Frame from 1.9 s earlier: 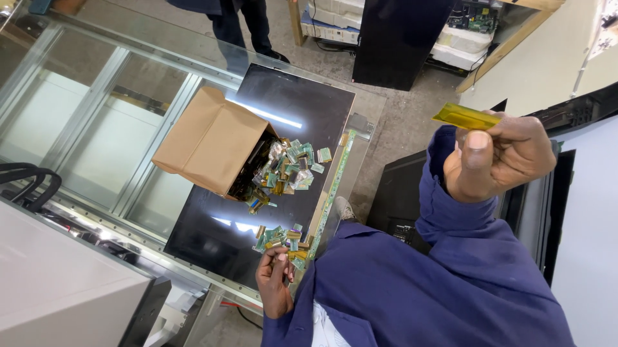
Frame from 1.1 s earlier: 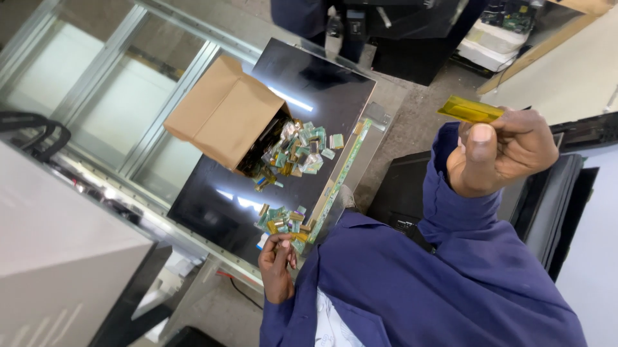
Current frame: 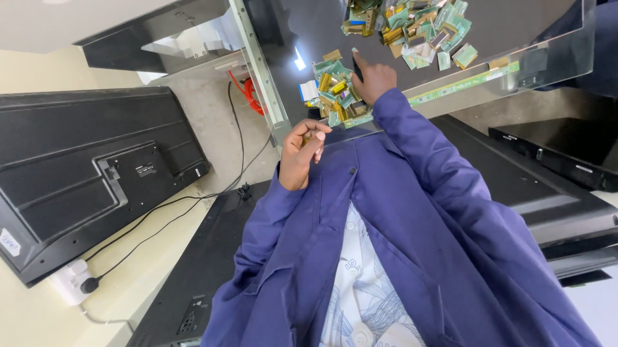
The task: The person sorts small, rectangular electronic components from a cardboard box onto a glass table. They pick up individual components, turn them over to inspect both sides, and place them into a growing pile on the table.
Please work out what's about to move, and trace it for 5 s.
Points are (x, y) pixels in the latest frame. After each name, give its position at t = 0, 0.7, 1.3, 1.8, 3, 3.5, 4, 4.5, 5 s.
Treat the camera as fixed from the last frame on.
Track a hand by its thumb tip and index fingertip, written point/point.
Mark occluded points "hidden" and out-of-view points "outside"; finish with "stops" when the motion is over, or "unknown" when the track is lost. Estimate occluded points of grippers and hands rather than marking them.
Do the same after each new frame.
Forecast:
amber rectangular film chip: hidden (369, 27) (360, 50) (357, 53) (351, 77) (353, 81) (355, 82) (337, 84) (329, 87)
left hand: (323, 132)/(329, 132) (316, 115)/(321, 115) (310, 105)/(317, 105) (309, 105)/(316, 106) (340, 74)/(341, 71) (341, 81)/(341, 78) (340, 84)/(341, 82) (315, 93)/(318, 93) (311, 99)/(315, 100)
right hand: (351, 73)/(356, 50) (359, 62)/(369, 34) (360, 74)/(363, 64) (360, 60)/(364, 52) (355, 83)/(359, 68) (363, 84)/(366, 83) (366, 84)/(369, 84) (346, 85)/(346, 83) (343, 60)/(353, 35)

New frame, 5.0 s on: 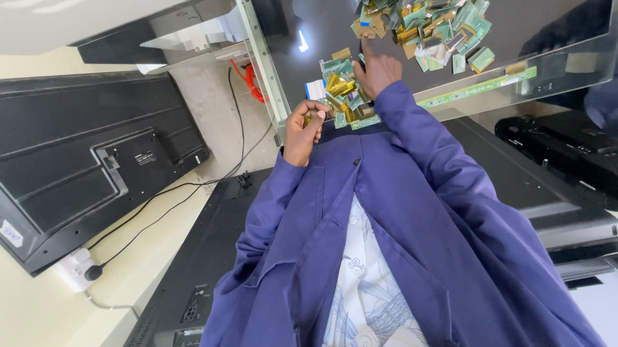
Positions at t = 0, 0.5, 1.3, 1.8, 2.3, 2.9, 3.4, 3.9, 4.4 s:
olive square film chip: (365, 31) (360, 45) (355, 45) (351, 59) (351, 63) (352, 57) (367, 59) outside outside
left hand: (322, 111)/(325, 112) (322, 111)/(326, 113) (322, 111)/(326, 113) (321, 112)/(325, 113) (320, 113)/(324, 114) (323, 112)/(326, 111) (328, 114)/(332, 112) (343, 121)/(345, 121) (346, 120)/(346, 120)
right hand: (354, 60)/(365, 34) (357, 69)/(364, 46) (346, 74)/(352, 50) (359, 65)/(358, 53) (353, 68)/(353, 51) (357, 59)/(360, 56) (372, 67)/(378, 57) outside outside

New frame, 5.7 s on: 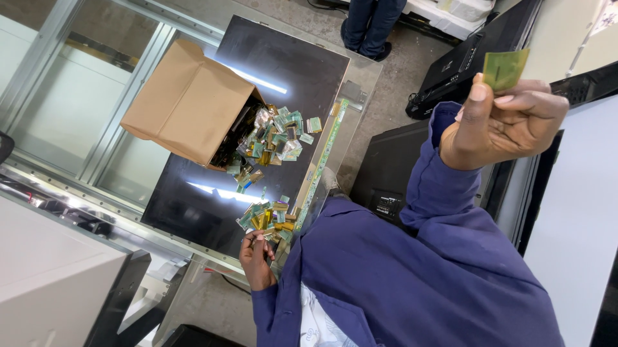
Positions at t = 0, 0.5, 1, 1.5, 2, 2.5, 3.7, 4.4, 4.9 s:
olive square film chip: (505, 69) (264, 168) hidden hidden hidden hidden hidden hidden hidden
yellow square film chip: (256, 176) (255, 176) (254, 176) (257, 189) (255, 195) (254, 201) stops
white ribbon cable with blue tip: (250, 181) (250, 181) (250, 181) (250, 181) (249, 185) (245, 186) (255, 196) (263, 189) (264, 213)
left hand: (261, 235)/(262, 235) (260, 236)/(261, 232) (246, 250)/(251, 250) stops
right hand: (486, 81)/(506, 108) (272, 172)/(271, 167) (258, 193)/(250, 181) (261, 194)/(256, 188) (250, 186)/(248, 179) (260, 202)/(261, 199) (260, 198)/(255, 192) (263, 191)/(266, 182) (259, 199)/(255, 199)

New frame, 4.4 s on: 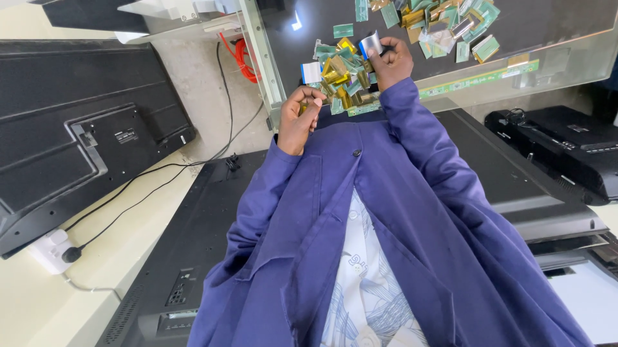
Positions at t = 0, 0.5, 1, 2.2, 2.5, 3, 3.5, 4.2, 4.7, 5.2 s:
yellow square film chip: (346, 44) (347, 46) (343, 47) outside outside (407, 44) (345, 51) stops
white ribbon cable with blue tip: (371, 46) (343, 68) stops
green and gold film chip: (361, 10) (361, 10) (361, 10) (361, 10) (361, 10) (361, 10) (359, 8) (374, 30) (370, 35) (381, 35)
left hand: (319, 98)/(322, 100) (319, 98)/(323, 100) (318, 99)/(321, 100) (343, 106)/(343, 105) (344, 105)/(345, 105) (328, 103)/(332, 107) (319, 108)/(321, 111) (322, 100)/(325, 103) (322, 101)/(324, 98) (329, 99)/(330, 96)
right hand: (370, 49)/(382, 44) (359, 51)/(356, 47) (351, 53)/(355, 49) outside outside (423, 40)/(422, 41) (353, 40)/(362, 15) (368, 57)/(377, 37) (367, 47)/(374, 41) (387, 39)/(389, 53)

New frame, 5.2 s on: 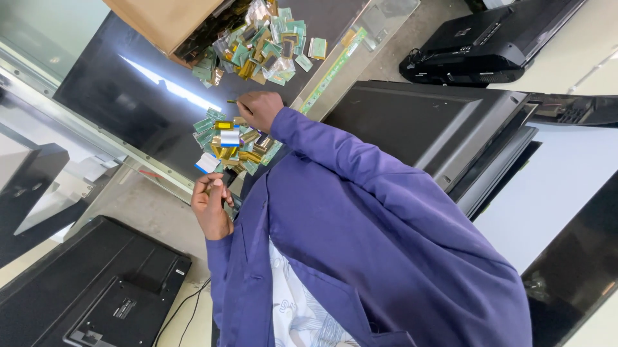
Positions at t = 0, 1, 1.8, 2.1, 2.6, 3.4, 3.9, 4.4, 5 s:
green and gold film chip: (233, 102) (249, 95) (247, 113) (247, 99) (255, 83) (247, 101) (248, 102) (241, 117) (242, 118)
small green film chip: hidden hidden hidden hidden hidden (274, 85) (274, 84) (254, 117) (256, 117)
right hand: (236, 103)/(248, 110) (259, 93)/(256, 93) (253, 107)/(259, 116) (252, 97)/(259, 108) (256, 111)/(256, 85) (261, 125)/(255, 106) (274, 115)/(276, 86) (264, 131)/(257, 121) (277, 73)/(275, 72)

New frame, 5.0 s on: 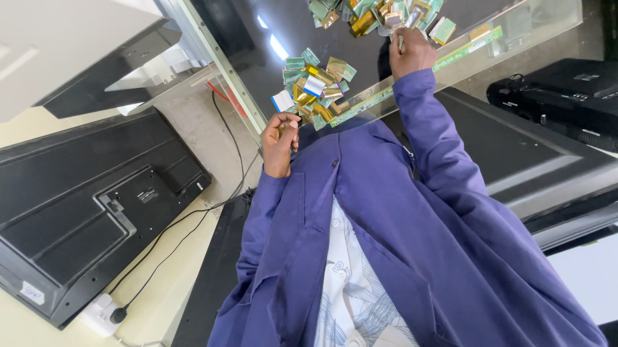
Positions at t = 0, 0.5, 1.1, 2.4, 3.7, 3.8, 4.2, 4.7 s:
wide pale green film chip: hidden hidden hidden (366, 44) (306, 84) stops
green square film chip: hidden hidden hidden (359, 48) (359, 48) (359, 48) (347, 59) (331, 73)
right hand: (398, 34)/(396, 32) (402, 29)/(401, 24) (402, 46)/(405, 43) (384, 53)/(384, 55) (324, 88)/(325, 98) (339, 79)/(338, 80) (343, 90)/(348, 63) (350, 74)/(363, 47)

